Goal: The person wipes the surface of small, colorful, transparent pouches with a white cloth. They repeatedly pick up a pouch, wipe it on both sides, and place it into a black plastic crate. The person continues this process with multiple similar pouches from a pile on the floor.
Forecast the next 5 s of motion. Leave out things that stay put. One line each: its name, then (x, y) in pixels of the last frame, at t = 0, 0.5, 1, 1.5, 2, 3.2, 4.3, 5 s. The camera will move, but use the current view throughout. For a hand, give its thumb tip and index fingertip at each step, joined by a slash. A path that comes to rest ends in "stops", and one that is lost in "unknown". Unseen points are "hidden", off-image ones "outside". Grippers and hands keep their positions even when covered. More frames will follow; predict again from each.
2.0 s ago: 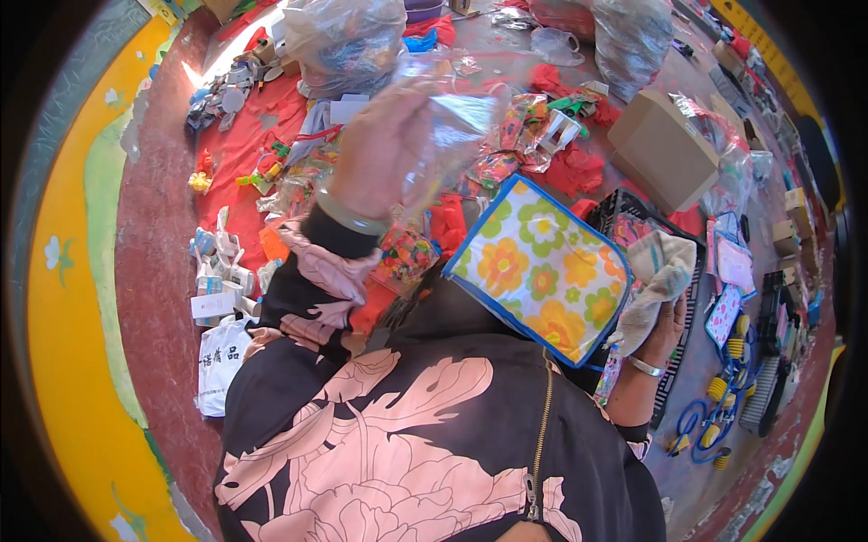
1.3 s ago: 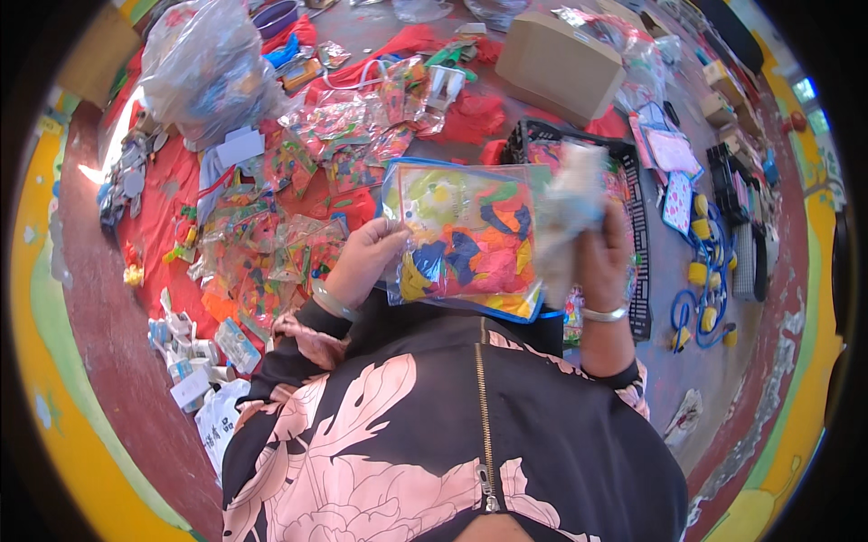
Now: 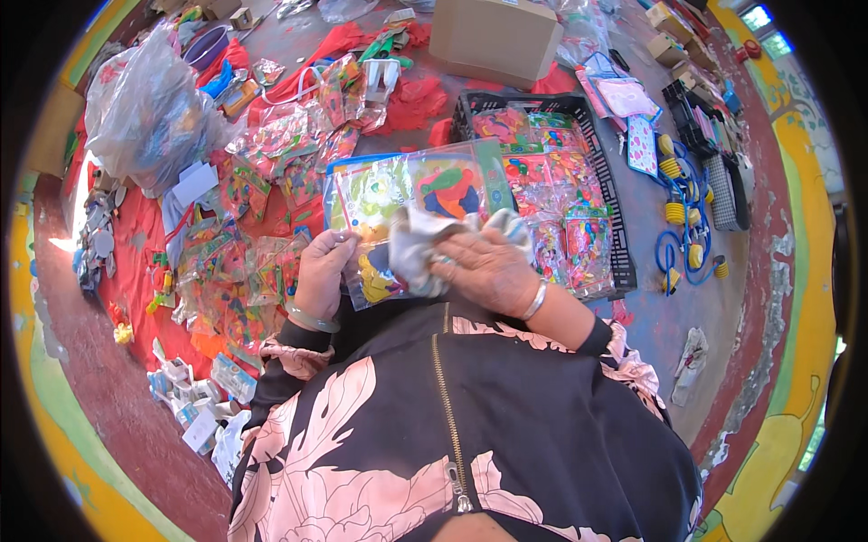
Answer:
white cloth: (431, 247) (545, 215) (544, 183) (561, 277) (357, 232) (548, 187) (658, 223) (614, 266)
clear pouch of colorful balloons: (420, 210) (421, 225) (414, 205) (422, 226) (423, 214) (423, 222) (560, 182) (574, 224)
left hand: (351, 238)/(357, 238) (343, 223)/(348, 226) (310, 209)/(321, 204) (321, 263)/(338, 256) (324, 233)/(335, 217) (346, 245)/(346, 243) (342, 243)/(344, 245) (335, 240)/(338, 243)
right hand: (463, 276)/(440, 264) (534, 157)/(536, 157) (527, 136)/(521, 130) (556, 240)/(549, 234) (369, 275)/(353, 242) (567, 176)/(561, 175) (635, 143)/(619, 121) (632, 216)/(618, 213)

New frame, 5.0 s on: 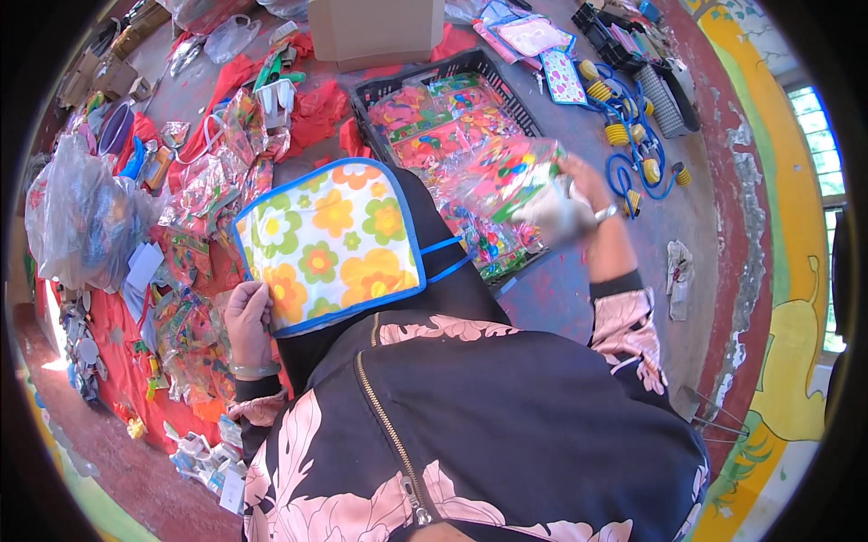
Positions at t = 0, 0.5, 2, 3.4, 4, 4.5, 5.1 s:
white cloth: (556, 213) (514, 280) (521, 134) (341, 226) (362, 238) (325, 333) (384, 249)
clear pouch of colorful balloons: (499, 183) (502, 217) hidden hidden hidden hidden hidden
clear pouch of colorful balloons: hidden hidden (254, 322) (260, 321) (187, 340) (166, 249) (281, 223)
left hand: (261, 288)/(264, 289) (258, 289)/(261, 290) (242, 356)/(249, 356) (274, 334)/(269, 335) (178, 364)/(168, 351) (133, 321)/(126, 286) (223, 283)/(225, 244)
right hand: (558, 155)/(543, 157) (505, 287)/(501, 286) (538, 90)/(525, 91) (363, 253)/(343, 235) (375, 238)/(373, 235) (275, 293)/(258, 281) (350, 181)/(344, 191)

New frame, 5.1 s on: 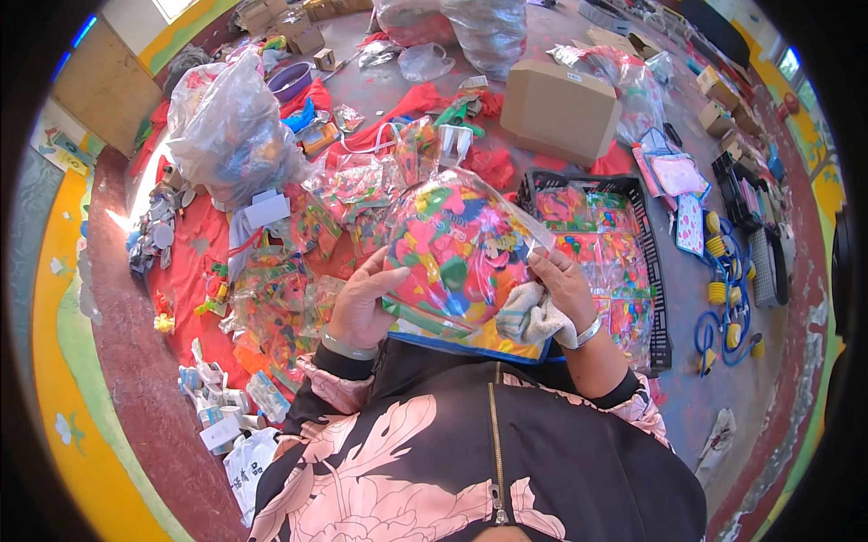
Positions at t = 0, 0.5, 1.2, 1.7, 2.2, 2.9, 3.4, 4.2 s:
white cloth: (534, 316) (545, 323) (559, 323) (601, 326) (615, 355) (648, 313) (518, 258) (517, 248)
clear pouch of colorful balloons: (458, 253) (467, 260) (478, 273) (510, 267) (549, 285) (540, 290) (474, 287) (473, 287)
left hand: (401, 272)/(413, 242) (413, 281)/(406, 272) (407, 294)/(412, 284) (415, 301)/(410, 303) (463, 254)/(468, 212) (455, 243)/(463, 247) (404, 287)/(413, 293) (400, 304)/(408, 309)
right hand: (535, 252)/(524, 257) (549, 260)/(534, 255) (577, 247)/(554, 253) (633, 238)/(601, 242) (629, 264)/(596, 276) (620, 239)/(615, 265) (525, 198)/(510, 198) (510, 264)/(507, 239)

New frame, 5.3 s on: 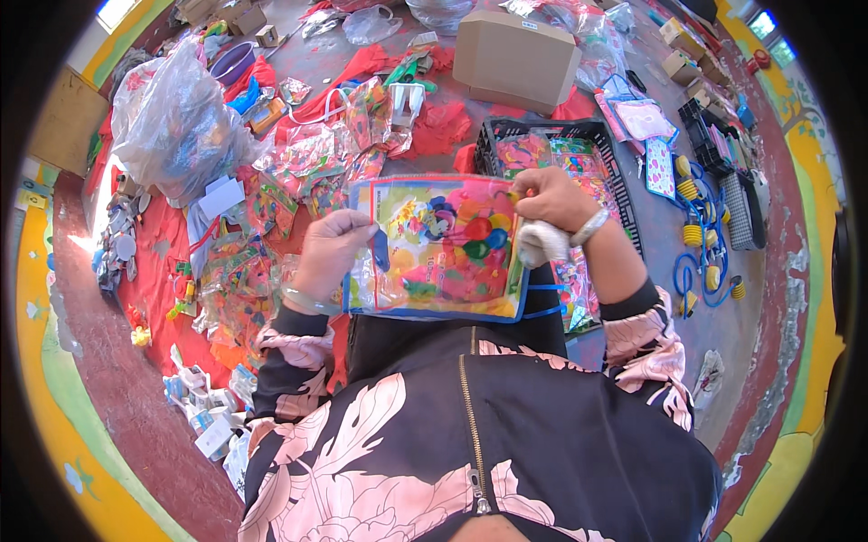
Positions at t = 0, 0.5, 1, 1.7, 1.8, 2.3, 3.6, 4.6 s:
white cloth: (541, 243) (590, 196) (535, 233) (457, 211) (466, 189) (599, 220) (571, 275) (559, 292)
clear pouch of colorful balloons: (445, 244) (439, 243) (446, 262) (440, 261) (442, 264) (447, 259) (471, 246) (473, 258)
left hand: (371, 228)/(373, 229) (355, 265)/(360, 258) (380, 295)/(388, 288) (376, 291)/(387, 287) (377, 291)/(386, 288) (360, 290)/(383, 281) (481, 166)/(478, 169) (498, 183)/(500, 183)
right hand: (521, 207)/(521, 201) (545, 244)/(535, 238) (552, 225)/(538, 212) (467, 219)/(461, 196) (482, 200)/(478, 186) (603, 195)/(595, 191) (559, 277)/(546, 263) (547, 251)/(537, 247)

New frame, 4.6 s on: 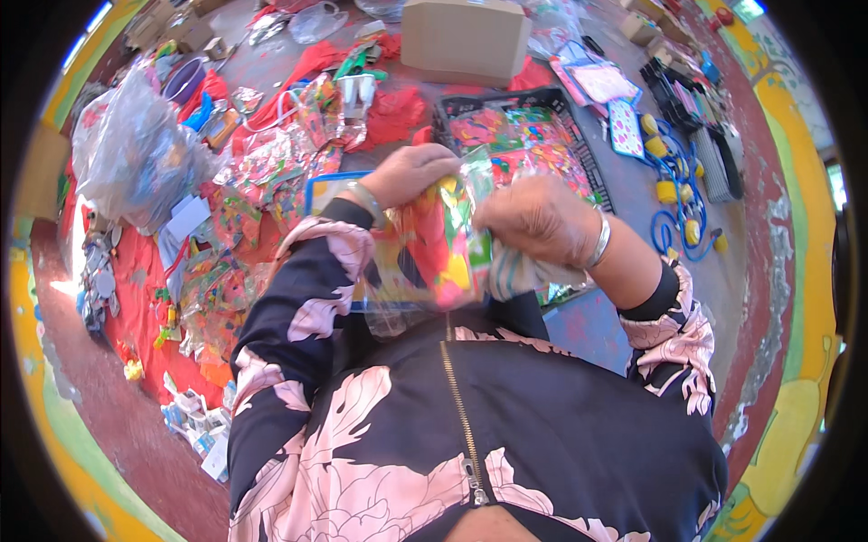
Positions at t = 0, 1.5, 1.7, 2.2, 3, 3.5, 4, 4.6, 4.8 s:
white cloth: (522, 268) (503, 196) (507, 190) (569, 139) (446, 217) (450, 212) (447, 213) (441, 215) (439, 220)
clear pouch of colorful balloons: (427, 244) (489, 146) (487, 145) (487, 145) hidden hidden hidden hidden hidden
clear pouch of colorful balloons: hidden hidden hidden hidden (289, 297) (301, 296) (302, 296) (237, 284) (220, 284)
left hand: (450, 163)/(452, 163) (327, 222)/(335, 219) (328, 219)/(338, 216) (333, 213)/(345, 219) (294, 312)/(299, 318) (307, 323)/(303, 335) (319, 315)/(308, 318) (216, 288)/(216, 280) (195, 291)/(196, 285)
right hand: (503, 227)/(492, 224) (493, 198)/(498, 202) (499, 193)/(503, 198) (576, 108)/(559, 104) (478, 227)/(451, 215) (479, 228)/(454, 214) (476, 228)/(451, 213) (457, 237)/(445, 216) (453, 237)/(444, 220)

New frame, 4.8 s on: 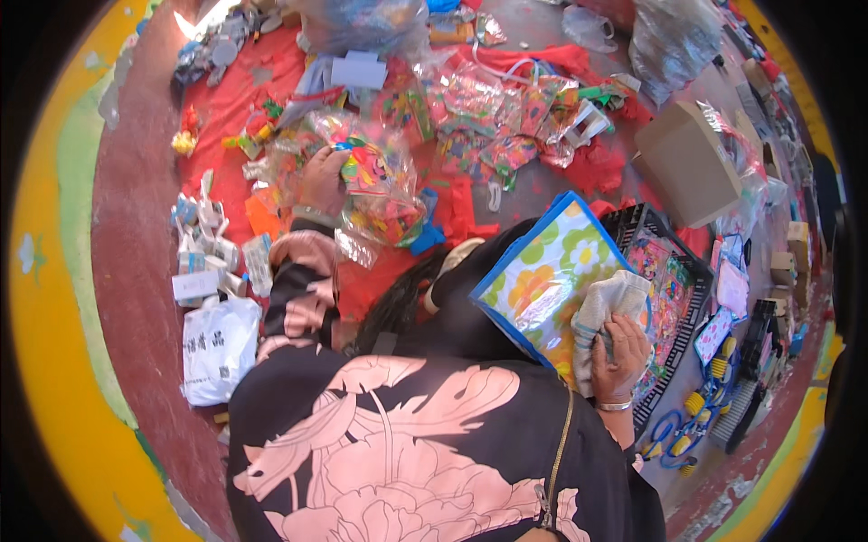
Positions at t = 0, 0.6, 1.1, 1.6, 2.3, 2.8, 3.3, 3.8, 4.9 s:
white cloth: (606, 318) (610, 325) (670, 357) (554, 285) (617, 294) (696, 381) (649, 323) (726, 375) (549, 273)
clear pouch of colorful balloons: (369, 165) (490, 161) (566, 297) (578, 286) (562, 289) (569, 292) (570, 288) (663, 282) (586, 291)
left hand: (341, 149)/(345, 144) (416, 139)/(441, 131) (527, 272)/(531, 271) (517, 262)/(528, 257) (499, 269)/(502, 263) (509, 275)/(512, 247) (550, 223)/(551, 214) (557, 242)/(577, 238) (486, 288)/(505, 282)
right hand: (602, 339)/(611, 323) (608, 340)/(614, 332) (683, 355)/(684, 349) (529, 310)/(542, 279) (623, 306)/(634, 288) (682, 332)/(681, 326) (647, 280)/(649, 276) (717, 384)/(722, 369) (548, 302)/(571, 272)

